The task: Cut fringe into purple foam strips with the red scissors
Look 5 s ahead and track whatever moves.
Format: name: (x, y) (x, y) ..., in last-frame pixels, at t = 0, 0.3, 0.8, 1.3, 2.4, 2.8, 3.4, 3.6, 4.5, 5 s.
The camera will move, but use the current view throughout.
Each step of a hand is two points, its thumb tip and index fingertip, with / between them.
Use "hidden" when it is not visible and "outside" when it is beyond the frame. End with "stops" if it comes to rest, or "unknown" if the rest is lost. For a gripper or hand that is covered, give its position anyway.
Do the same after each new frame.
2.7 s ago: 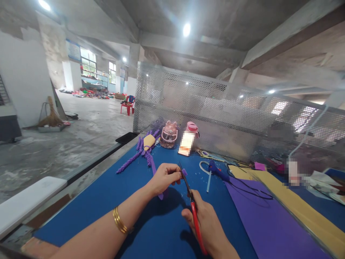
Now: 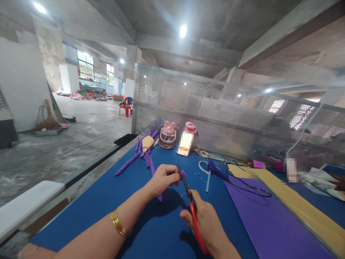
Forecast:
purple foam strip: (183, 173) (183, 173) (182, 174) (181, 174) (181, 175) (182, 174) (176, 164) (177, 164) (182, 172) (181, 171)
left hand: (182, 176)/(180, 182) (182, 176)/(180, 181) (183, 174)/(180, 180) (183, 174)/(180, 180) (183, 176)/(179, 183) (183, 175)/(179, 181) (176, 166)/(174, 171) (177, 167)/(175, 172) (182, 174)/(179, 180) (180, 173)/(178, 178)
right hand: (178, 211)/(185, 199) (178, 209)/(185, 199) (195, 210)/(183, 204) (201, 203)/(184, 202) (190, 209)/(183, 203) (188, 205)/(183, 202) (177, 215)/(184, 201) (177, 214)/(183, 200) (183, 211)/(183, 202) (178, 216)/(183, 201)

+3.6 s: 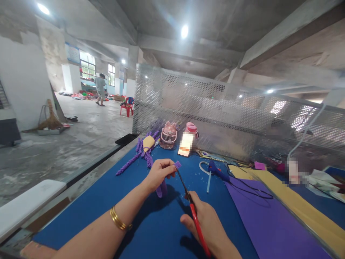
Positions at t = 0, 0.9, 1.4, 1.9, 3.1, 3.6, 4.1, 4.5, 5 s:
purple foam strip: (177, 165) (182, 172) (182, 171) (183, 174) (184, 174) (181, 170) (183, 171) stops
left hand: (178, 167)/(176, 172) (182, 175)/(179, 180) (181, 174)/(179, 179) (182, 176)/(180, 182) (184, 176)/(180, 182) (182, 172)/(179, 177) (182, 174)/(180, 179) stops
right hand: (177, 215)/(184, 200) (184, 212)/(183, 202) (178, 216)/(184, 201) (187, 209)/(183, 203) (192, 210)/(184, 204) (188, 213)/(183, 201) (179, 214)/(187, 200) stops

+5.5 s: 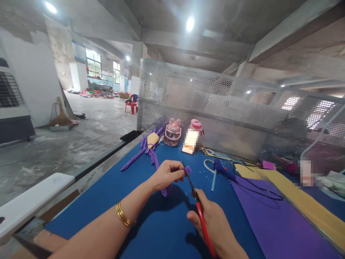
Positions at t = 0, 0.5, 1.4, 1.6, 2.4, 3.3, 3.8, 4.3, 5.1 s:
right hand: (186, 214)/(190, 199) (188, 212)/(191, 199) (187, 210)/(191, 199) (185, 214)/(191, 200) (186, 216)/(191, 200) (181, 213)/(191, 199) (190, 213)/(192, 199) (190, 214)/(192, 198) (198, 208)/(188, 200)

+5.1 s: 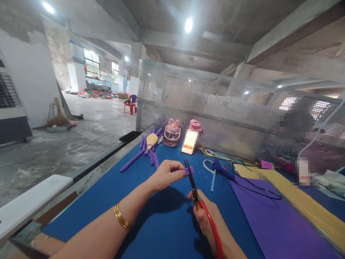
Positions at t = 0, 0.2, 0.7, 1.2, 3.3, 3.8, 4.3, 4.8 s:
right hand: (198, 209)/(188, 200) (198, 210)/(188, 201) (198, 207)/(189, 201) (183, 210)/(190, 199) unknown

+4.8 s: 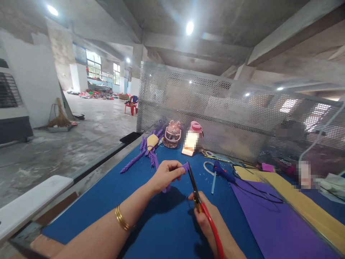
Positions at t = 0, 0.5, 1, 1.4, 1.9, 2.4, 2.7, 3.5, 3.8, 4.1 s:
purple foam strip: (186, 167) (190, 172) stops
left hand: (187, 169)/(184, 175) (189, 175)/(186, 181) (189, 176)/(186, 182) (189, 176)/(185, 182) (189, 175)/(186, 182) (188, 176)/(185, 181) (188, 177)/(185, 183) stops

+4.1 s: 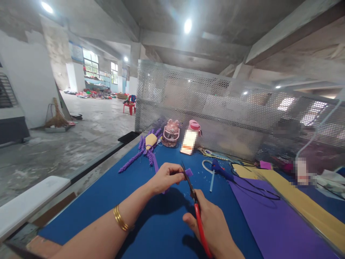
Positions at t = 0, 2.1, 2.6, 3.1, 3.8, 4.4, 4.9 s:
right hand: (182, 214)/(190, 200) (207, 207)/(187, 204) (196, 209)/(186, 204) unknown

